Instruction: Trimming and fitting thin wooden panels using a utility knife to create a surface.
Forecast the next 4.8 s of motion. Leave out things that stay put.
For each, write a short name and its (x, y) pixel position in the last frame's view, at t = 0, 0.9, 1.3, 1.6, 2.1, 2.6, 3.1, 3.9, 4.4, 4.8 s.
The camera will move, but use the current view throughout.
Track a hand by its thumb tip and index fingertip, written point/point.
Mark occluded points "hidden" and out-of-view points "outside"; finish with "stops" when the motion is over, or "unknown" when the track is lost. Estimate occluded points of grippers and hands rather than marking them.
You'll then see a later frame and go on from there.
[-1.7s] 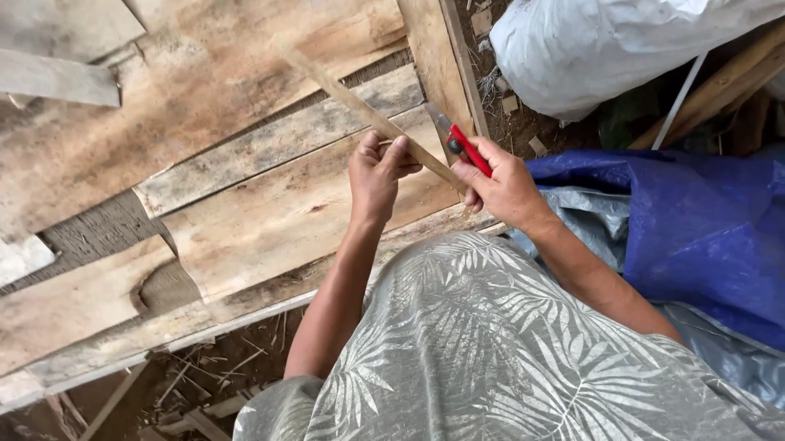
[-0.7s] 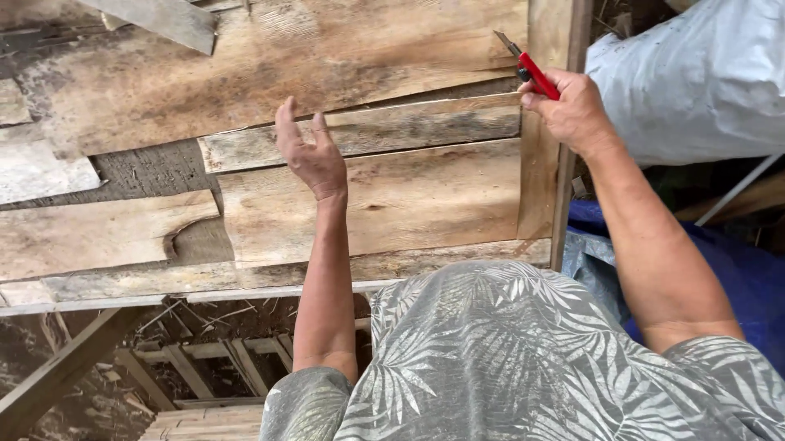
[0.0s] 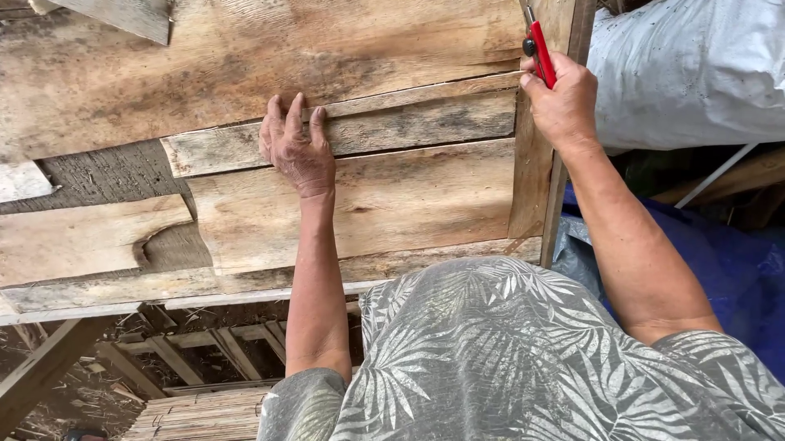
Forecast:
red utility knife: (540, 44) (561, 51) (532, 46) (530, 48) (564, 70) (493, 109) (561, 59) (516, 61) stops
narrow veneer strip: (411, 96) (419, 93) (404, 94) (401, 95) (411, 101) (361, 144) (419, 91) (405, 96) stops
left hand: (318, 109)/(300, 98) (304, 113)/(294, 107) (304, 111)/(292, 110) (303, 113)/(287, 107) (344, 131)/(347, 126) (378, 111)/(397, 118) (426, 75)/(397, 87) (319, 110)/(295, 104) (328, 113)/(297, 104) (324, 114)/(298, 105)
right hand: (525, 76)/(524, 66) (534, 78)/(535, 71) (517, 73)/(523, 68) (519, 78)/(521, 70) (525, 104)/(535, 94) (463, 136)/(470, 128) (536, 78)/(542, 66) (508, 74)/(519, 67) stops

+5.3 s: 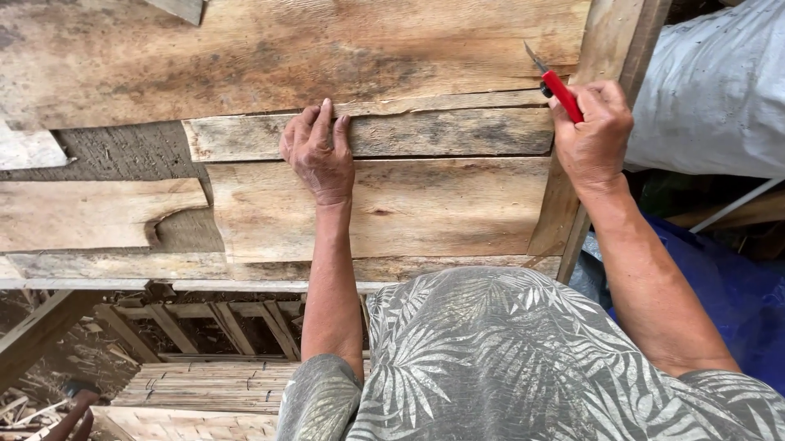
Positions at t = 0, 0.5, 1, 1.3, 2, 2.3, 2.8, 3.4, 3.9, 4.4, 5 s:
red utility knife: (556, 87) (550, 89) (548, 89) (548, 90) (551, 90) (553, 86) (553, 87) (570, 96) (572, 89) (537, 72) (537, 66)
left hand: (343, 115)/(328, 102) (341, 117)/(331, 106) (343, 113)/(329, 103) (341, 112)/(341, 103) (340, 115)/(327, 105) (338, 115)/(328, 105) (335, 115)/(317, 108) (348, 134)/(300, 107) (341, 136)/(300, 114) (337, 125)/(313, 110) (330, 117)/(323, 114)
right hand: (555, 95)/(563, 89) (552, 96)/(560, 89) (550, 95)/(560, 89) (548, 98)/(560, 86) (550, 93)/(561, 85) (548, 93)/(564, 86) (533, 106)/(564, 85) (558, 111)/(571, 102) (556, 111)/(565, 109) (528, 86)/(550, 80) (517, 91)/(548, 83)

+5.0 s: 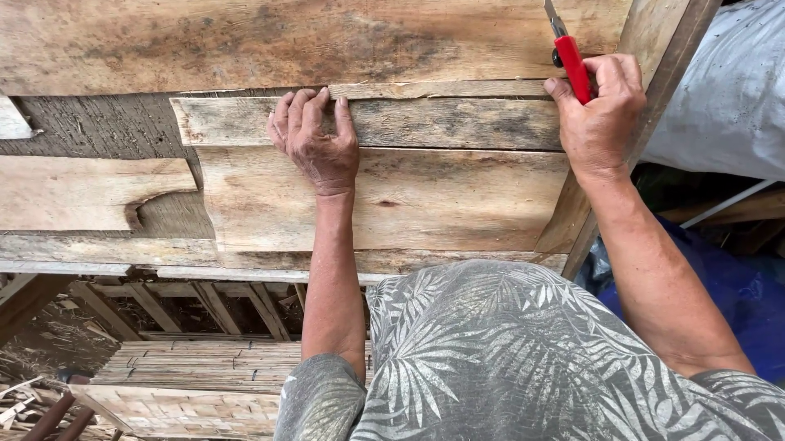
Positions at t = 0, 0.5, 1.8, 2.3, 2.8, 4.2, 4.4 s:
red utility knife: (568, 55) (569, 59) (574, 56) (570, 68) (594, 97) (606, 83) (608, 84)
gray mottled veneer plank: (369, 123) (369, 125) (366, 125) (369, 123) (371, 126) (381, 123) (386, 123)
left hand: (338, 100)/(331, 96) (337, 100)/(331, 95) (332, 105)/(323, 85) (342, 90)/(328, 83) (238, 104)/(200, 149) (225, 116)/(173, 124) (266, 124)/(201, 119)
right hand: (542, 81)/(578, 75) (546, 81)/(576, 74) (545, 79)/(583, 81) (552, 81)/(584, 76) (583, 118)/(597, 114) (583, 108)/(604, 100) (588, 109)/(605, 106)

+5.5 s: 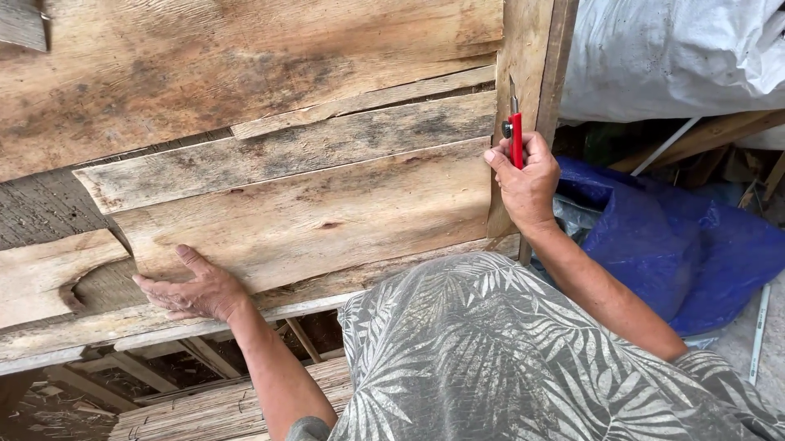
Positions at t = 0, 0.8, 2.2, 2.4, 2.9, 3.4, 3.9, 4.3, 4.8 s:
red utility knife: (515, 129) (513, 105) (522, 104) (516, 136) (507, 141) (499, 136) (505, 147) (509, 161) (504, 174)
wide tan veneer panel: (319, 222) (316, 222) (319, 220) (315, 222) (316, 223) (317, 223) (328, 233) (334, 229) (335, 233)
left hand: (182, 248)/(137, 281) (127, 194)/(63, 222) (216, 185)/(151, 208) (362, 174)/(320, 145) (393, 178)/(373, 142) (397, 178)/(363, 145) (396, 178)/(366, 147) (395, 173)/(368, 149) (391, 161)/(369, 153)
right hand: (486, 152)/(504, 146) (494, 128)/(496, 124) (505, 125)/(507, 122) (501, 152)/(508, 144) (492, 157)/(502, 149) (483, 158)/(491, 152) (486, 169)/(503, 165) (493, 182)/(503, 181) (493, 188)/(506, 184)

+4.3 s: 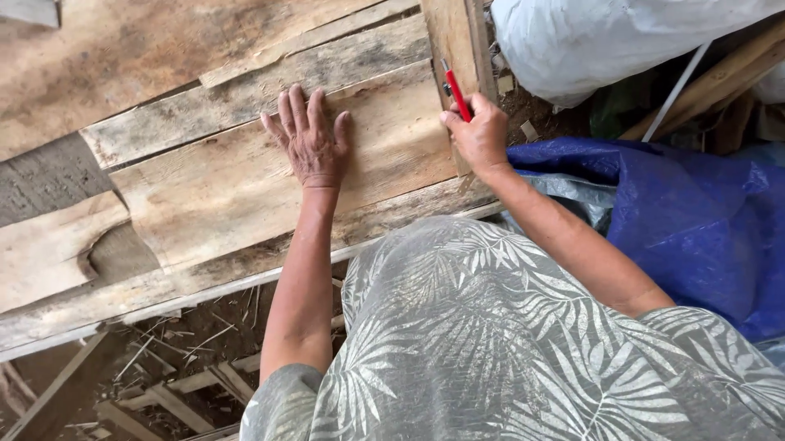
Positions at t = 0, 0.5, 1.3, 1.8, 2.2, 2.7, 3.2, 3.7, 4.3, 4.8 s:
red utility knife: (454, 89) (452, 104) (448, 103) (454, 104) (456, 99) (446, 113) (448, 110) (446, 107) (448, 108) (440, 134)
left hand: (347, 117)/(316, 94) (341, 105)/(321, 102) (346, 107)/(327, 93) (377, 132)/(322, 98) (376, 125)/(316, 94) (368, 138)/(325, 104) (298, 189)/(259, 153) (292, 173)/(239, 153) (318, 216)/(273, 155) (329, 217)/(294, 148)
right hand: (444, 115)/(454, 112) (446, 121)/(456, 114) (440, 120)/(453, 112) (443, 122)/(455, 115) (450, 121)/(456, 116) (434, 131)/(449, 115) (440, 131)/(449, 117) (440, 129)/(445, 114) (440, 130)/(450, 117) (424, 159)/(449, 125)

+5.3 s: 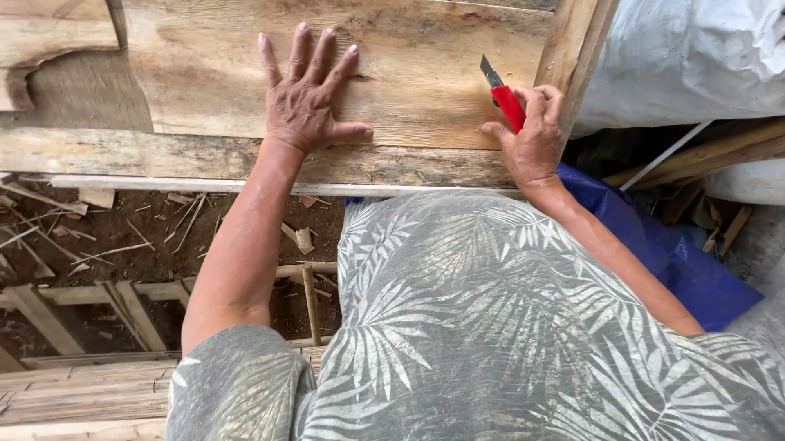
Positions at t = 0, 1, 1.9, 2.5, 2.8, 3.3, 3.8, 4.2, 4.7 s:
red utility knife: (503, 98) (495, 102) (486, 98) (486, 110) (487, 111) (484, 107) (490, 102) stops
left hand: (374, 136)/(356, 49) (336, 126)/(335, 66) (347, 78)/(325, 26) (342, 82)/(324, 28) (340, 84)/(324, 32) (342, 74)/(319, 23) (343, 100)/(315, 34) (293, 129)/(284, 47) (290, 128)/(280, 47)
right hand: (479, 125)/(518, 92) (474, 131)/(511, 96) (475, 122)/(509, 73) (476, 125)/(510, 84) (478, 126)/(510, 89) (471, 126)/(508, 84) (477, 133)/(512, 83) (489, 128)/(508, 84) (495, 121)/(501, 91)

